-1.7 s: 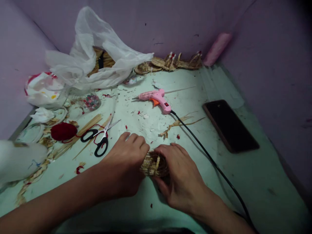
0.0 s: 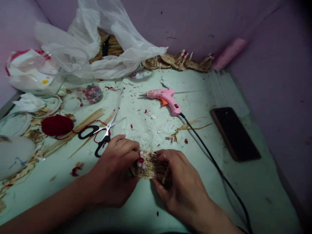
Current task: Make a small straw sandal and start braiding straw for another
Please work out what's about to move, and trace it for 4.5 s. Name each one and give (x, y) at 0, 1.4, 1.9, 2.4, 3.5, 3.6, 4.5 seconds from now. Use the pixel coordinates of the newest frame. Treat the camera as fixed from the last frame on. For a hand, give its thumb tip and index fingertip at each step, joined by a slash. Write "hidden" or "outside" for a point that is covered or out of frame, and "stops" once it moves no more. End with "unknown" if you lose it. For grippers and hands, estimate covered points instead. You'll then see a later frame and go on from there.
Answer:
small woven straw sandal: (149, 166) (143, 166) (143, 165) (142, 165) (149, 183) (145, 174) (149, 166)
left hand: (135, 172)/(140, 167) (134, 173)/(138, 168) (135, 173)/(137, 167) (136, 172)/(138, 166) (133, 194)/(132, 204) unknown
right hand: (159, 176)/(157, 160) (157, 177)/(149, 174) (156, 176)/(147, 170) (156, 177)/(149, 174) (171, 181)/(165, 162) (166, 189)/(165, 166) (170, 200)/(170, 168)

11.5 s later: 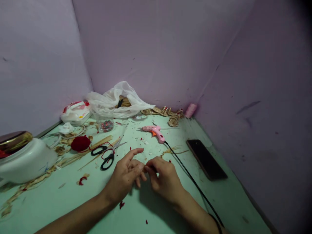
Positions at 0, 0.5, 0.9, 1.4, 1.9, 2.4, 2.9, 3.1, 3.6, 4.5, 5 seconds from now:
bunch of straw strips: (172, 151) (172, 151) (159, 156) (151, 179) (153, 191) (150, 198) (150, 196) (150, 194) (152, 191) (159, 176) (158, 175)
red yarn strand: hidden hidden hidden hidden hidden (106, 145) (106, 145) (106, 145) (106, 145) (106, 143) (73, 120)
left hand: (146, 163)/(142, 151) (130, 147)/(129, 143) (113, 137)/(112, 134) (137, 162)/(139, 154) (141, 175)/(143, 172) (141, 175)/(136, 176) (141, 169)/(141, 170) (140, 169)/(138, 173) (135, 156)/(135, 154) (108, 144)/(110, 148) (61, 114)/(62, 119)
right hand: (148, 168)/(146, 172) (172, 145)/(170, 154) (163, 156)/(157, 156) (139, 161)/(140, 167) (135, 174)/(140, 184) (139, 175)/(137, 183) (139, 169)/(137, 176) (139, 172)/(137, 176) (142, 165)/(141, 167) (153, 153)/(153, 155) (151, 152)/(152, 155)

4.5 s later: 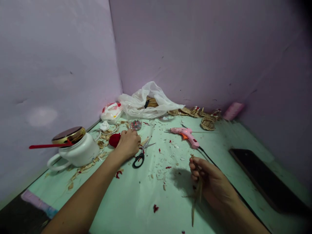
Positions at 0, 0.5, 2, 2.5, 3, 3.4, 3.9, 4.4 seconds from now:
bunch of straw strips: (199, 187) (198, 186) (183, 201) (187, 207) (190, 219) (185, 209) (180, 198) (176, 191)
red yarn strand: (137, 142) (115, 119) (143, 145) (166, 168) (165, 178) (170, 170) (174, 163) (167, 161)
left hand: (139, 143)/(140, 146) (107, 113)/(108, 117) (166, 169)/(166, 176) (161, 166)/(163, 170) (170, 174)/(165, 174) (166, 176)/(164, 182) (174, 165)/(173, 170) (170, 157)/(165, 164)
right hand: (192, 159)/(191, 162) (190, 159)/(189, 162) (170, 167)/(171, 170) (166, 169)/(167, 174) (164, 181)/(167, 190) (172, 174)/(171, 180) (174, 161)/(175, 170) (169, 166)/(167, 169)

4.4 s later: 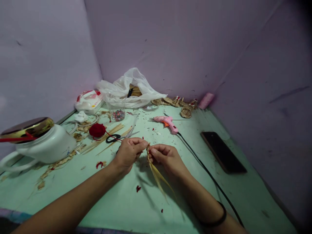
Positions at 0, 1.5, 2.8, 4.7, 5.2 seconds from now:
bunch of straw strips: (156, 172) (163, 171) (155, 176) hidden (160, 172)
red yarn strand: (148, 147) (150, 149) (150, 154) (155, 148) (153, 151)
left hand: (150, 143)/(146, 149) (150, 148)/(148, 153) (147, 156)/(142, 158) unknown
right hand: (149, 151)/(148, 154) (152, 151)/(153, 151) (155, 156)/(151, 155) (150, 158)/(151, 158) (154, 154)/(154, 155)

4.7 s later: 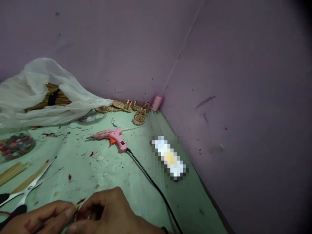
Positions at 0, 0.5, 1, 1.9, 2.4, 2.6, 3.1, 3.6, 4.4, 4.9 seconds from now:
red yarn strand: (79, 203) (75, 212) (73, 214) (65, 233) (68, 218) (67, 218) (72, 226) (65, 225) (68, 225) outside
right hand: outside/(71, 226) (73, 221)/(75, 219) (74, 219)/(76, 216) outside outside outside (75, 229)/(82, 228) (84, 219)/(87, 218) (73, 232)/(88, 218) outside/(93, 219)

